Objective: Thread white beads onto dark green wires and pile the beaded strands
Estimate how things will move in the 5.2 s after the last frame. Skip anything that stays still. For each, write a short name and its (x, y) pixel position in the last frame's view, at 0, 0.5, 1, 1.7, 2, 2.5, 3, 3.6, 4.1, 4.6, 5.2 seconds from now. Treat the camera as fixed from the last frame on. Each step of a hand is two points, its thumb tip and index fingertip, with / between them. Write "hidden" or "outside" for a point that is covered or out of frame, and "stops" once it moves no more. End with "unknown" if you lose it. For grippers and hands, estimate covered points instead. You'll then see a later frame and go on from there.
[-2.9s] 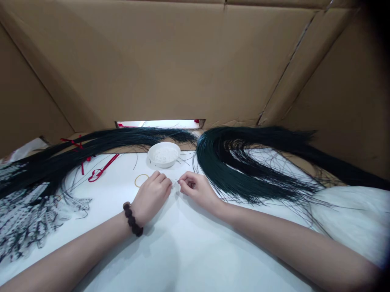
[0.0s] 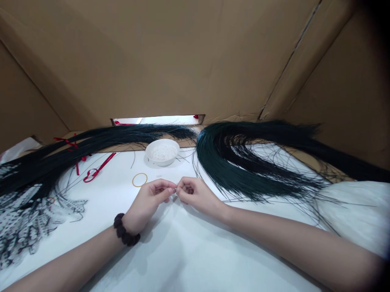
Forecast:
dark green wire: (176, 188) (176, 189) (176, 189) (176, 191) (174, 192) (172, 193) (171, 194) (172, 195) (174, 187) (179, 181) (179, 188)
left hand: (176, 190)/(177, 189) (176, 190)/(176, 189) (175, 190)/(176, 190) (175, 192)/(177, 193) (172, 193)/(176, 192) (170, 193)/(173, 191) (167, 193)/(170, 192) (169, 194)/(173, 194) (158, 182)/(163, 177) (166, 187)/(168, 184) (175, 208)/(180, 205)
right hand: (179, 192)/(180, 196) (178, 192)/(179, 196) (178, 193)/(178, 197) (176, 193)/(178, 198) (175, 193)/(176, 197) (174, 196)/(175, 198) (180, 198)/(174, 197) (173, 195)/(176, 199) (174, 191)/(176, 193) (180, 183)/(181, 186) (180, 191)/(182, 194)

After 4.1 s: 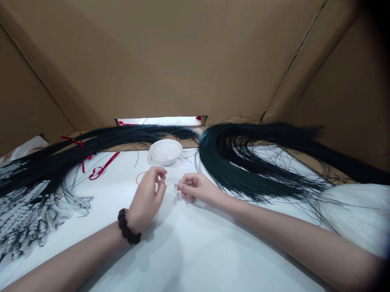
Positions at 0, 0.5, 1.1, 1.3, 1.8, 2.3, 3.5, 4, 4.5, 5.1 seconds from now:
dark green wire: (177, 186) (182, 179) (182, 187) (178, 193) (178, 193) stops
left hand: (162, 180)/(166, 176) (169, 186)/(171, 183) (178, 205)/(183, 203) (186, 236)/(199, 231) (175, 192)/(176, 194) (177, 193)/(178, 193) (178, 193)/(178, 194) (178, 194)/(179, 195) (179, 195)/(180, 196) (175, 195)/(178, 197)
right hand: (177, 189)/(179, 191) (183, 181)/(184, 185) (184, 190)/(185, 192) (181, 197)/(182, 199) (181, 198)/(181, 199) (182, 201)/(182, 202) stops

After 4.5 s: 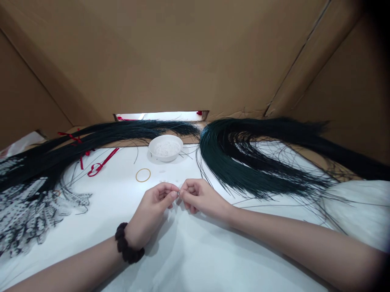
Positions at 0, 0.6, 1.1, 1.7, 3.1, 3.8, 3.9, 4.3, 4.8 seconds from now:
small white bead: hidden hidden hidden hidden (166, 191) (170, 192) (171, 194) stops
left hand: (179, 192)/(181, 193) (176, 192)/(178, 194) (175, 195)/(178, 196) (173, 195)/(177, 191) (164, 192)/(168, 190) (171, 190)/(175, 190) (171, 192)/(176, 191) stops

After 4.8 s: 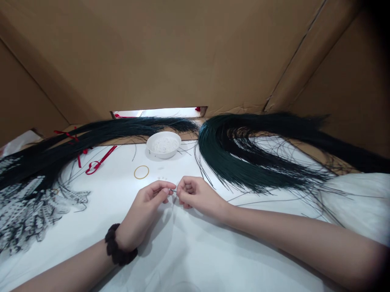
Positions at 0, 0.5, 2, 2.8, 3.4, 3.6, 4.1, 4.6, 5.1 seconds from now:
left hand: (172, 189)/(176, 189) (172, 187)/(177, 188) (173, 188)/(177, 188) (173, 189)/(178, 190) (173, 189)/(175, 190) (175, 190)/(177, 192) (168, 191)/(175, 190) (167, 196)/(172, 194) (168, 199)/(172, 202)
right hand: (180, 197)/(179, 197) (181, 197)/(180, 197) (181, 198)/(180, 197) (180, 197)/(179, 198) (179, 196)/(179, 199) (179, 197)/(179, 199) (174, 192)/(176, 196) (175, 200)/(173, 201) (182, 203)/(174, 199)

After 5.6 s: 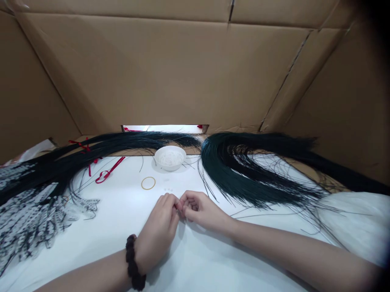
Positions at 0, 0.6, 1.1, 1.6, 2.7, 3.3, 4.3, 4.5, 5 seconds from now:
dark green wire: (182, 210) (179, 205) (179, 203) (180, 203) stops
left hand: (175, 210)/(181, 215) (163, 195)/(168, 194) (165, 190)/(168, 187) (175, 195)/(177, 198) (179, 200)/(181, 202) stops

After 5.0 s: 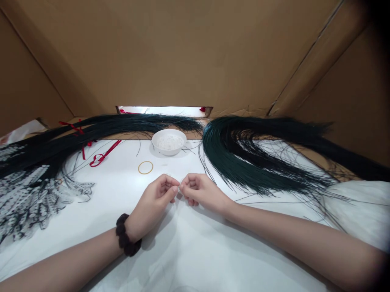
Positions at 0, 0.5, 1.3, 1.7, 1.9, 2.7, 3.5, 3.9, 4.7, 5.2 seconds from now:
small white bead: hidden hidden hidden (166, 175) (166, 174) (177, 186) stops
left hand: (179, 187)/(180, 188) (177, 190)/(180, 189) (172, 185)/(175, 183) (160, 175)/(160, 169) (164, 175)/(166, 172) (178, 184)/(179, 186) stops

